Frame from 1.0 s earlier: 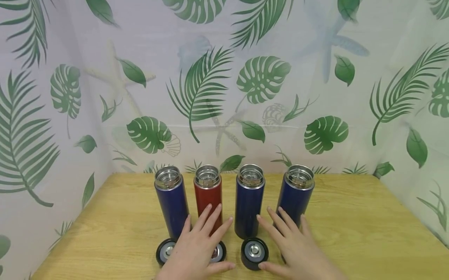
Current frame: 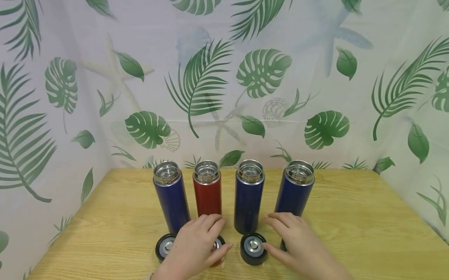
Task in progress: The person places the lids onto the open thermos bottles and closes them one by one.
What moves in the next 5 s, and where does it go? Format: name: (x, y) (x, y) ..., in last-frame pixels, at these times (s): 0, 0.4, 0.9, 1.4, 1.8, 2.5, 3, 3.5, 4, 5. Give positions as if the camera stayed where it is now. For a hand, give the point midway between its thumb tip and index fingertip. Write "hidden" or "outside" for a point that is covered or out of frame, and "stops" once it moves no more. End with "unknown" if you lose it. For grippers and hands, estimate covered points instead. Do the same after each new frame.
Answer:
left hand: (236, 225) (237, 227) (238, 229) (240, 232) (240, 233) stops
right hand: (265, 225) (273, 225) (279, 224) (280, 225) (280, 228) (282, 232) (284, 235) (284, 236) (284, 238) (287, 243)

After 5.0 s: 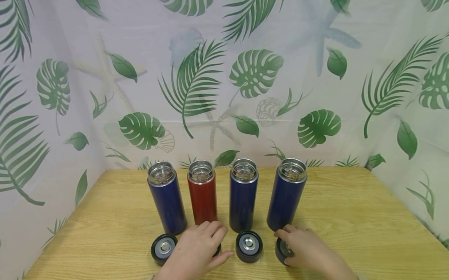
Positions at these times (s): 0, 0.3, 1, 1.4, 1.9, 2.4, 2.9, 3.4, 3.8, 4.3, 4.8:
blue thermos lid: (288, 249) (288, 249) (288, 250) (288, 250) (288, 248) (294, 242) (310, 227) (320, 211) (321, 199) (320, 189) (324, 187)
left hand: (237, 234) (236, 234) (236, 235) (237, 236) (237, 236) (238, 235) (243, 233) (249, 228) (255, 223) (267, 216) (279, 207)
right hand: (282, 240) (282, 241) (283, 243) (283, 243) (283, 240) (290, 234) (304, 221) (310, 202) (313, 192) (315, 182) (317, 181)

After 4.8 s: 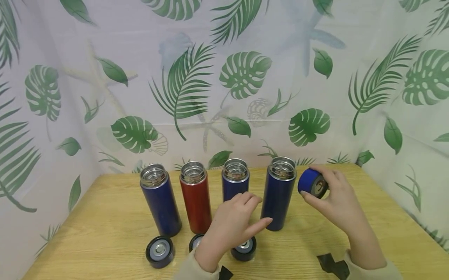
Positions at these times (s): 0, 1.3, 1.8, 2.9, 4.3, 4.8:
blue thermos lid: (313, 184) (317, 178) (317, 178) (315, 168) (300, 168) (295, 171)
blue thermos bottle: (278, 194) (278, 194) (279, 194) (279, 195) (283, 206) (283, 207)
left hand: (270, 205) (280, 180) (279, 179) (280, 182) (285, 192) (286, 195)
right hand: (306, 178) (313, 172) (317, 171) (316, 163) (302, 166) (297, 168)

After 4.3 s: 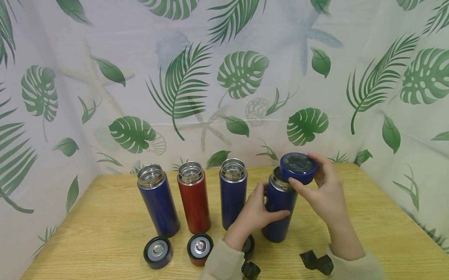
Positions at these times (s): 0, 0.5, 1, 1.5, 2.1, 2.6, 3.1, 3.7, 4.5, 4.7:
blue thermos lid: (298, 168) (293, 170) (290, 172) (288, 174) stops
right hand: (300, 165) (295, 167) (292, 168) stops

